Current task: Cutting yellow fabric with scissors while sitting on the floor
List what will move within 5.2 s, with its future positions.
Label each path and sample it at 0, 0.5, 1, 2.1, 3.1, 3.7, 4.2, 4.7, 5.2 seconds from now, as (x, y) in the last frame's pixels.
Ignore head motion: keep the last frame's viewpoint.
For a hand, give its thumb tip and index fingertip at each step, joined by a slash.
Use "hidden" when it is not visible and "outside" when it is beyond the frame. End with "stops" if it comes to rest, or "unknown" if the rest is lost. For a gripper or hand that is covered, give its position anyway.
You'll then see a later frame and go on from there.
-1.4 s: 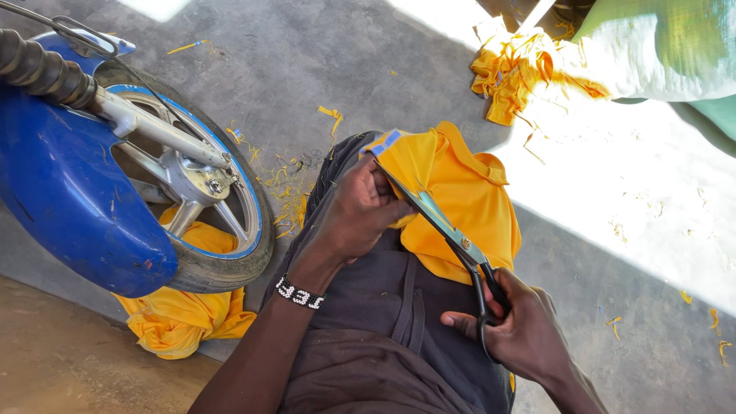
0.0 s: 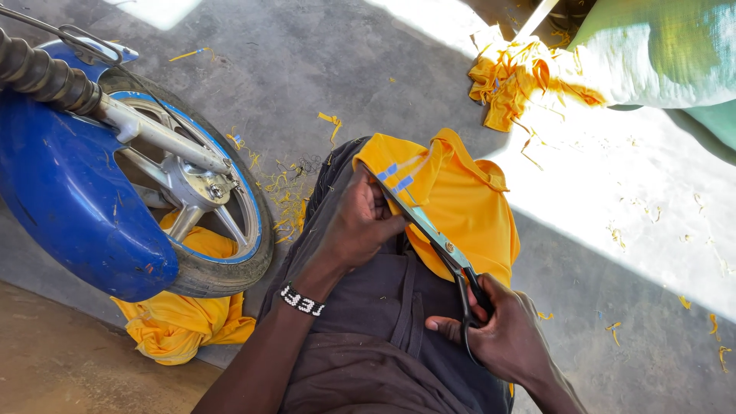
large black-handled scissors: (449, 247) (454, 241) (452, 247) (463, 247) (468, 257) (472, 264) (462, 247) (460, 247) (453, 241)
left hand: (417, 215)/(400, 172) (416, 215)/(402, 168) (417, 224)/(403, 180) (410, 201)/(407, 181) (420, 220)/(411, 188) (421, 225)/(407, 186) (425, 229)/(414, 188) (424, 232)/(413, 186) (424, 235)/(412, 195)
right hand: (427, 321)/(482, 312) (438, 307)/(492, 306) (432, 315)/(494, 307) (450, 310)/(496, 313) (449, 324)/(505, 321) (456, 328)/(506, 330) (445, 318)/(492, 303) (445, 312)/(492, 310) (437, 308)/(488, 301)

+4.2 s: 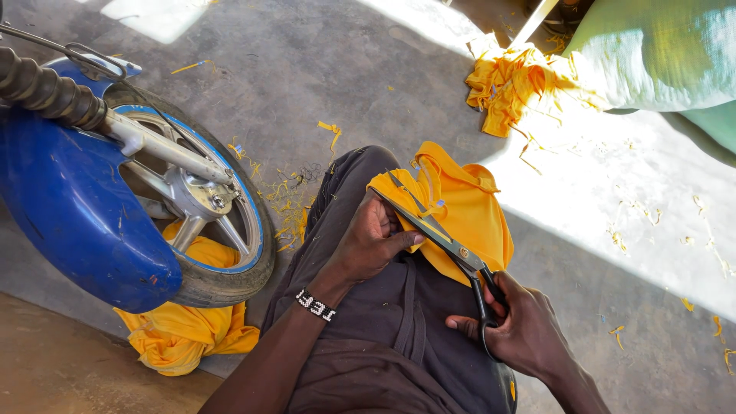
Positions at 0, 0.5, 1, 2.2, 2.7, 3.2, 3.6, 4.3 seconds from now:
large black-handled scissors: (462, 253) (460, 253) (453, 247) (373, 348) (371, 336) stops
yellow polo shirt: (453, 214) (453, 214) (459, 214) (417, 220) (510, 262) (615, 232) (475, 215) (527, 223)
left hand: (425, 236)/(414, 196) (424, 239)/(413, 194) (425, 242)/(412, 203) (304, 207)/(291, 193) (522, 296)/(512, 280) (486, 193)/(465, 209) (474, 182)/(469, 186) (459, 265)/(455, 159)
right hand: (447, 324)/(494, 309) (447, 318)/(493, 315) (439, 315)/(489, 306) outside/(467, 398) (485, 235)/(471, 205) outside/(718, 176) (505, 260)/(549, 196) (575, 190)/(570, 188)

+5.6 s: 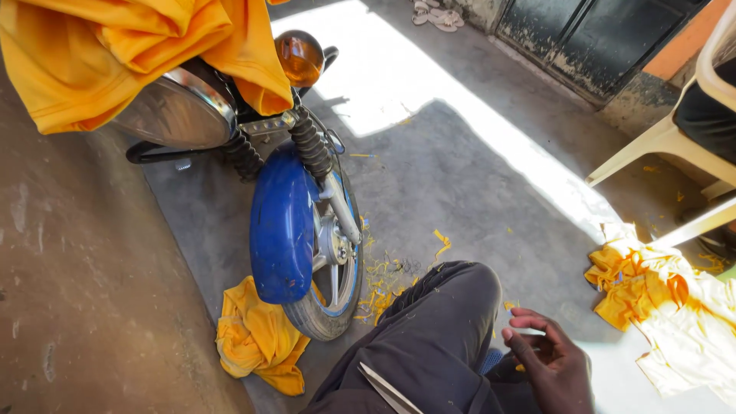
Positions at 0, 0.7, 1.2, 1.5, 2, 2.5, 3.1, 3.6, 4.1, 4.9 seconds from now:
yellow polo shirt: (255, 336) (255, 336) (255, 336) (255, 336) (255, 322) (253, 328) (212, 351) (456, 323) (647, 401) (608, 382)
left hand: (275, 148)/(242, 136) (108, 118)/(112, 134) (205, 334)/(213, 338) (260, 359)/(252, 355) (268, 364)/(256, 360) (262, 376)/(254, 371) (160, 332)/(151, 345) (451, 219)/(440, 222) (729, 403)/(726, 349) (602, 322)/(598, 324)
right hand: (508, 333)/(512, 327) (491, 330)/(493, 330) (484, 342)/(484, 337) (496, 354)/(498, 355) (516, 374)/(515, 363) (515, 361)/(520, 359) (496, 360)/(499, 357) (489, 362)/(542, 273) outside/(697, 377) (644, 407)/(634, 390)

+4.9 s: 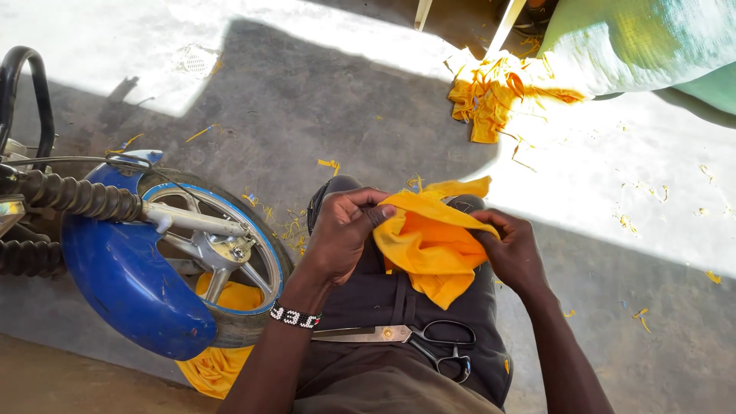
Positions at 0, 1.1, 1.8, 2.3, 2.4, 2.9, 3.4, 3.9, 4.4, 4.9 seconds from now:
large black-handled scissors: (389, 334) (389, 334) (389, 334) (398, 321) (413, 316) (415, 233) (411, 230) (413, 230) (414, 239) (420, 232)
yellow polo shirt: (434, 239) (499, 245) (399, 248) (399, 247) (400, 247) (405, 260) stops
left hand: (400, 204)/(401, 205) (342, 220)/(349, 232) (336, 237)/(337, 222) (318, 223)/(324, 230) (303, 234)/(305, 231) (331, 246)/(331, 238) (338, 246)/(333, 242) (317, 239)/(324, 241) (313, 236)/(320, 238) (314, 254)/(320, 252)
right hand: (475, 227)/(465, 220) (562, 202)/(571, 193) (438, 351)/(427, 337) (444, 359)/(446, 342) (458, 359)/(453, 328) (431, 278)/(470, 263) (431, 276)/(451, 260) (429, 271)/(448, 259) (441, 280)/(473, 263) (447, 272)/(480, 259)

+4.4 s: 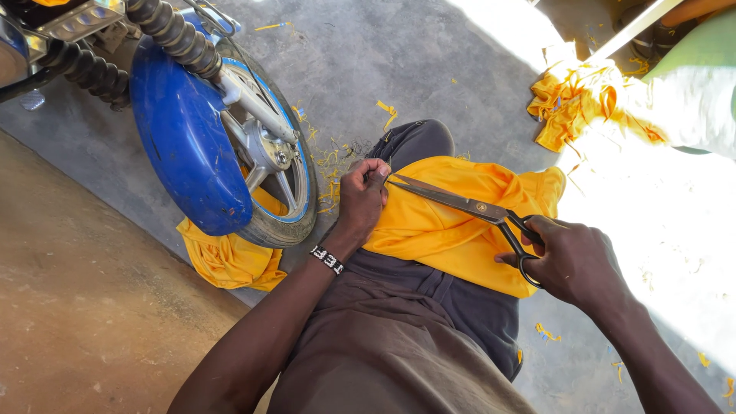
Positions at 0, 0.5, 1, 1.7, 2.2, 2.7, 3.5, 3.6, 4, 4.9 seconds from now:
large black-handled scissors: (481, 208) (490, 204) (483, 212) (473, 208) (507, 142) (604, 156) (541, 222) (526, 227) (513, 244) (509, 237)
yellow polo shirt: (462, 224) (462, 224) (461, 224) (461, 224) (455, 224) (475, 213) (471, 219) (471, 221) (479, 219) (472, 217)
left hand: (385, 166)/(389, 170) (381, 184)/(386, 184) (382, 181)/(384, 187) (376, 183)/(383, 188) (368, 190)/(352, 185) (354, 177)/(352, 179) (419, 212)/(431, 196) (422, 208)/(427, 203) (413, 192)/(413, 197) (354, 158)/(356, 132)
right hand: (500, 256)/(540, 252) (508, 251)/(549, 251) (507, 257)/(548, 256) (507, 251)/(539, 244) (505, 197)/(527, 190) (574, 224)/(591, 216) (529, 276)/(566, 267) (522, 279)/(558, 269) (517, 293)/(559, 294) (516, 287)/(556, 289)

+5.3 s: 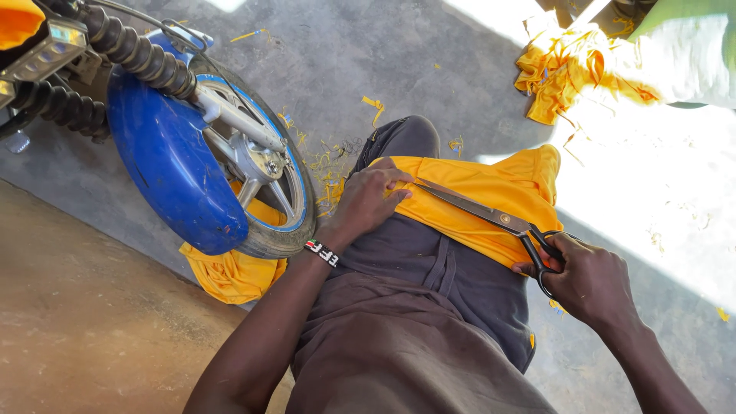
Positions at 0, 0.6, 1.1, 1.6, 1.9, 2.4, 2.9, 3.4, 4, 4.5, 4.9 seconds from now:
large black-handled scissors: (505, 220) (485, 217) (470, 221) (486, 217) (484, 217) (487, 225) (475, 220) (479, 225) (463, 217) (458, 215) (484, 219)
left hand: (410, 192)/(411, 180) (397, 189)/(396, 191) (393, 190)/(394, 190) (380, 187)/(388, 173) (386, 184)/(389, 187) (383, 186)/(388, 187) (377, 182)/(380, 184) (377, 175)/(380, 184) (381, 177)/(381, 182) (381, 176)/(381, 181) (315, 145)/(313, 128)
right hand: (520, 268)/(562, 268) (500, 262)/(539, 249) (487, 259)/(523, 253) (494, 261)/(541, 264) (491, 262)/(536, 264) (499, 270)/(542, 269) (494, 263)/(528, 252) (496, 266)/(530, 259) (502, 267)/(511, 249) (497, 267)/(505, 246) (501, 270)/(527, 260)

